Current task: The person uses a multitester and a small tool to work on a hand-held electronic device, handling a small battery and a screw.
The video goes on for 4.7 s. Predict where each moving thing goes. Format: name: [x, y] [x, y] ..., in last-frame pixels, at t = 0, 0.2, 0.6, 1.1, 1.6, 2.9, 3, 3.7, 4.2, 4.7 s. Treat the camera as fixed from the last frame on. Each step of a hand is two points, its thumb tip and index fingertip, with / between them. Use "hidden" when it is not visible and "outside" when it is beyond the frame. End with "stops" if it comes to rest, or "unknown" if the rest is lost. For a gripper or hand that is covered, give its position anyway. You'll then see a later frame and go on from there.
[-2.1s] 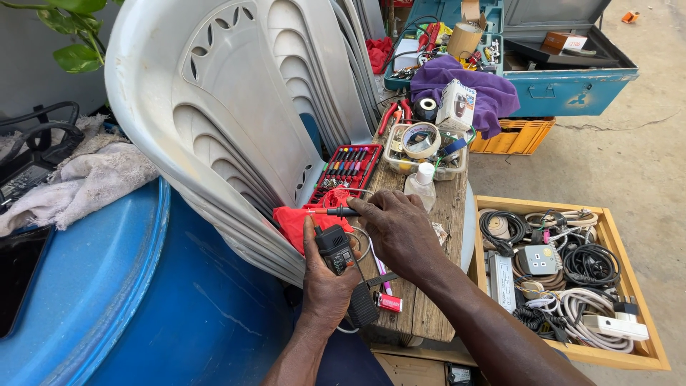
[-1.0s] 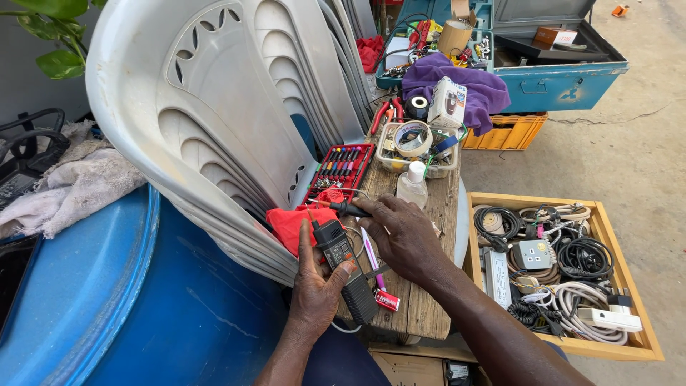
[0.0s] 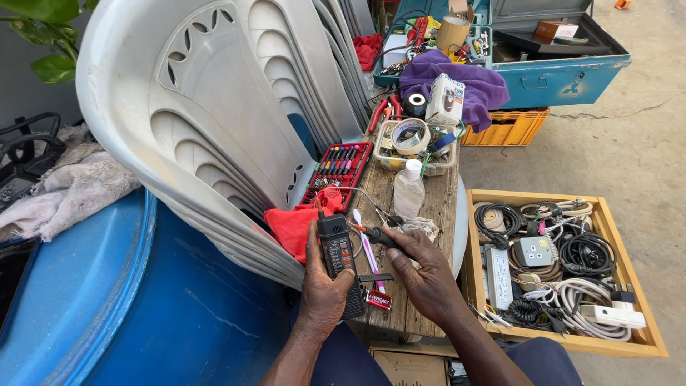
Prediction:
black test probe with grey lead: [382, 237] [380, 231] [365, 216] [358, 205] [360, 206] [353, 208] stops
left hand: [350, 270]/[313, 219] [348, 270]/[314, 219] [348, 271]/[315, 219] [348, 268]/[316, 219] [350, 270]/[320, 221] [339, 255]/[337, 241] [339, 255]/[338, 241] [338, 251]/[337, 244] [342, 264]/[339, 239] [349, 273]/[317, 221]
right hand: [393, 250]/[385, 224] [392, 244]/[384, 220] [380, 229]/[374, 207] [373, 218]/[369, 196] [373, 218]/[369, 197] [369, 219]/[360, 198] stops

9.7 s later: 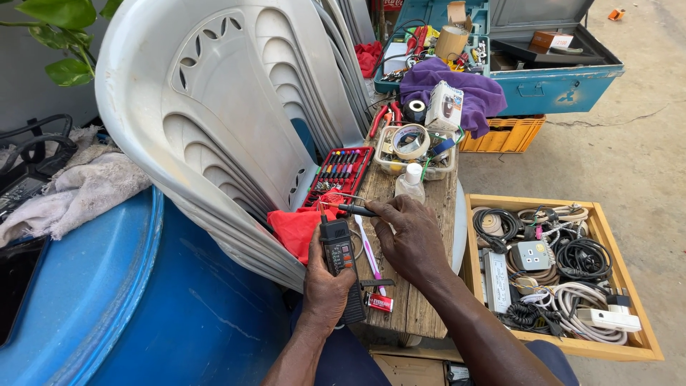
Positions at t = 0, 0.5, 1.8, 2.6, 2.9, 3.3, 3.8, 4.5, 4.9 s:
black test probe with grey lead: [360, 210] [359, 210] [394, 214] [378, 271] [387, 267] stops
red 9V battery: [381, 303] [381, 303] [381, 303] [381, 303] [380, 302] [389, 300] [398, 292] [399, 290] [400, 285]
left hand: [352, 272]/[322, 224] [351, 272]/[321, 224] [349, 263]/[326, 226] [339, 262]/[323, 226] [335, 259]/[320, 224] [338, 260]/[320, 226] [362, 272]/[355, 255] [380, 295]/[385, 278] [381, 295]/[385, 272]
right hand: [373, 221]/[366, 202] [373, 221]/[366, 201] [402, 226]/[398, 210] [391, 261]/[387, 248] [376, 315]/[386, 289] [384, 310]/[388, 290] [389, 302]/[394, 285] [391, 301]/[393, 283] [399, 291]/[394, 279]

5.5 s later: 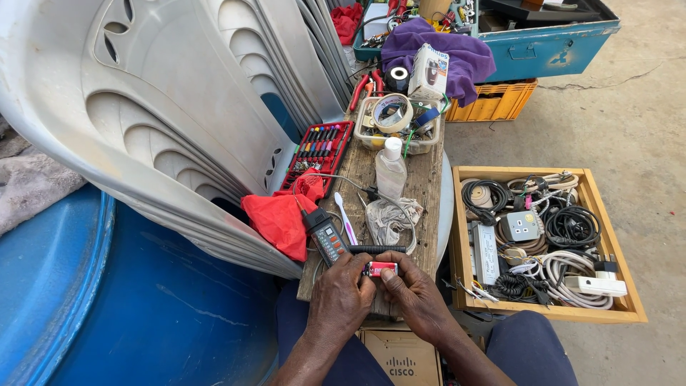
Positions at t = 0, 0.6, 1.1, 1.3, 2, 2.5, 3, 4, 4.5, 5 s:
red 9V battery: [382, 269] [380, 274] [348, 276] [350, 275] [346, 276] [342, 277] [352, 277] stops
clear-handled screwdriver: hidden hidden hidden hidden [418, 274] [452, 280] [422, 285] [404, 301] [399, 302] [398, 299]
left hand: [363, 280]/[372, 257] [358, 278]/[356, 264] [349, 269]/[342, 267] [353, 277]/[341, 266] [348, 279]/[343, 266] [342, 277]/[343, 269] [350, 278]/[352, 263] [360, 285]/[351, 265] stops
right hand: [385, 270]/[374, 262] [374, 282]/[379, 272] [362, 303]/[352, 281] [384, 284]/[379, 275] [420, 290]/[418, 270] [480, 282]/[470, 277] [450, 290]/[438, 283] [417, 319]/[413, 297] [415, 320]/[409, 303] [411, 311]/[406, 295]

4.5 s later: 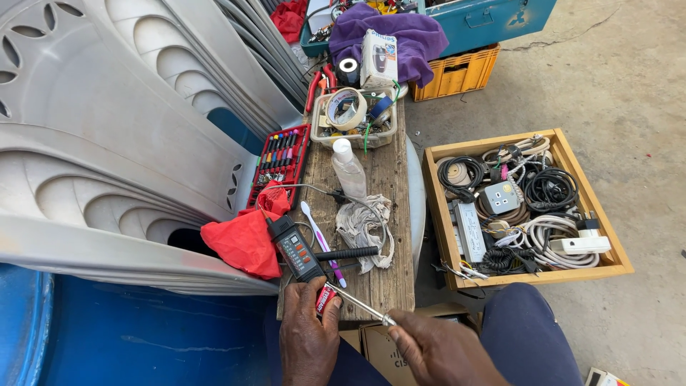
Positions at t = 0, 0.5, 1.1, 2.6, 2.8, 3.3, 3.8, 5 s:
clear-handled screwdriver: [377, 314] [376, 312] [374, 311] [354, 275] [341, 276] [331, 282] [339, 273] [376, 314]
right hand: [395, 331]/[389, 312] [388, 323]/[385, 304] [381, 321]/[383, 303] [351, 296]/[345, 286] [337, 289]/[326, 268] [335, 298]/[325, 272] [340, 298]/[335, 270] [385, 327]/[367, 302]

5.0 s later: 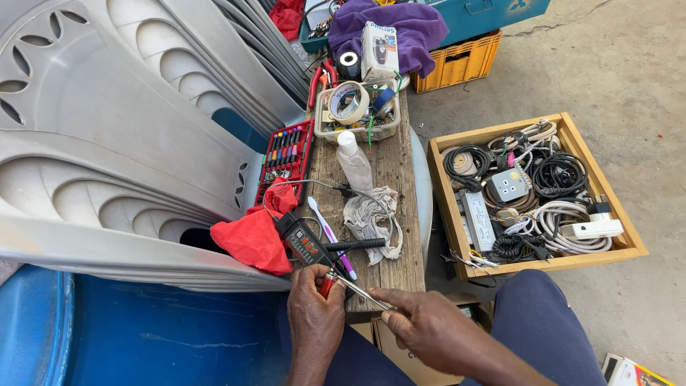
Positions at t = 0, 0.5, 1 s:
clear-handled screwdriver: [375, 301] [389, 291] [375, 291]
right hand: [385, 313]/[366, 290] [381, 306]/[385, 305] [363, 308]/[364, 302]

